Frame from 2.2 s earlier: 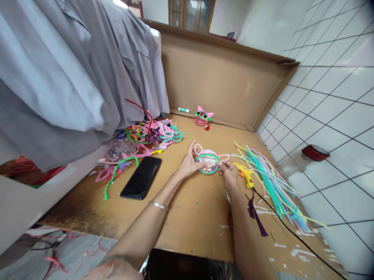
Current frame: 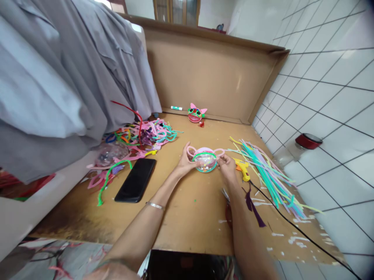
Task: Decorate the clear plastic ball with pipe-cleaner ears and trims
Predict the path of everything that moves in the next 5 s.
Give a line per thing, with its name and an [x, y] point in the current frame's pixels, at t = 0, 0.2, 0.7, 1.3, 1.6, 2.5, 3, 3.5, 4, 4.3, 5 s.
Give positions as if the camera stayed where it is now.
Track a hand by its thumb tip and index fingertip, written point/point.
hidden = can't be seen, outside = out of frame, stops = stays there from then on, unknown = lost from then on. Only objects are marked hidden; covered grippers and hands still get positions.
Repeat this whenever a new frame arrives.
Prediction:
left hand: [204, 163]/[189, 142] [202, 162]/[189, 142] [197, 164]/[187, 139] [205, 162]/[205, 153] [204, 164]/[204, 151] [204, 167]/[204, 157] stops
right hand: [217, 158]/[217, 160] [215, 158]/[216, 161] [212, 159]/[213, 158] [207, 160]/[207, 159] [207, 161]/[208, 156] [209, 158]/[208, 159] [209, 159]/[208, 160] stops

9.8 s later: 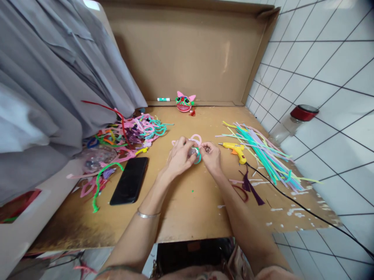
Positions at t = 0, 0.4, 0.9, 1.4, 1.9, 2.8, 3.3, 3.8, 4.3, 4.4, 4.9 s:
clear plastic ball with pink ears and green trim: [193, 152] [192, 148] [196, 140] [195, 142] [195, 149] [195, 152] [195, 151] stops
left hand: [194, 153]/[197, 148] [191, 154]/[195, 151] [188, 149]/[185, 138] [197, 150]/[188, 135] [199, 153]/[190, 142] [200, 154]/[198, 147] [199, 154]/[194, 147] [200, 153]/[194, 147] [201, 153]/[195, 147] [202, 153]/[195, 147] [195, 151]/[193, 147]
right hand: [200, 147]/[200, 149] [198, 149]/[198, 151] [201, 147]/[200, 149] [204, 144]/[204, 145] [206, 145]/[205, 147] [202, 146]/[201, 149] [202, 146]/[201, 148] [204, 147]/[200, 150] [205, 148]/[200, 149] [205, 148]/[201, 149] [206, 145]/[207, 144]

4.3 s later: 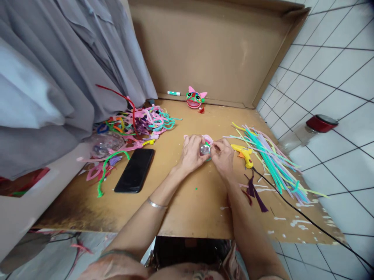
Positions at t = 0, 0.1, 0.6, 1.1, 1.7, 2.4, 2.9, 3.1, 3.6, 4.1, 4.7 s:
left hand: [210, 152]/[204, 145] [210, 152]/[204, 145] [203, 149]/[202, 145] [214, 157]/[221, 152] [211, 159]/[221, 153] [210, 159]/[219, 150] [210, 158]/[219, 151] [206, 157]/[213, 155] [185, 141]/[184, 140] [190, 139]/[190, 143] [190, 140]/[192, 142]
right hand: [214, 147]/[209, 148] [214, 147]/[210, 148] [215, 145]/[216, 144] [222, 143]/[222, 147] [216, 146]/[217, 144] [212, 147]/[214, 144] stops

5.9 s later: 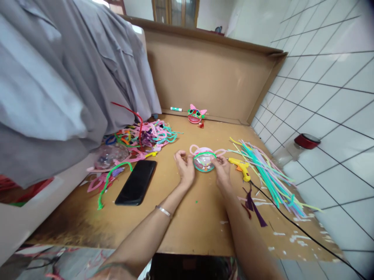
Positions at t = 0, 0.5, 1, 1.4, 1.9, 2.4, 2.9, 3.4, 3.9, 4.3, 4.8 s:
left hand: [191, 155]/[188, 154] [208, 162]/[204, 150] [205, 164]/[204, 150] [205, 165]/[205, 153] [207, 166]/[205, 156] [207, 166]/[204, 155] [209, 165]/[206, 156] [209, 166]/[206, 156] [209, 166]/[205, 156] [209, 165]/[206, 157] [207, 162]/[208, 159]

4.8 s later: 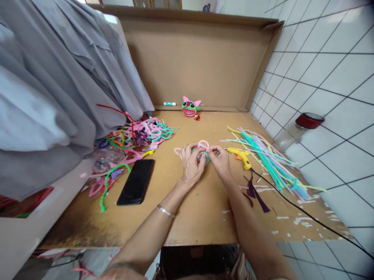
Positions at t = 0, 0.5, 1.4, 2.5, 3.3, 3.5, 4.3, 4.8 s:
red-handled scissors: [241, 194] [241, 194] [235, 199] [213, 162] [212, 162] [213, 162] [218, 194] [217, 192]
left hand: [203, 154]/[204, 151] [202, 152]/[202, 151] [200, 155]/[200, 149] [201, 157]/[198, 145] [201, 158]/[199, 146] [201, 158]/[199, 145] [202, 157]/[200, 148] [203, 157]/[202, 150]
right hand: [209, 152]/[209, 152] [206, 154]/[203, 156] [240, 204]/[232, 191] [206, 164]/[209, 159] [205, 163]/[207, 159] [205, 163]/[207, 161] [225, 194]/[215, 192] [207, 148]/[207, 150]

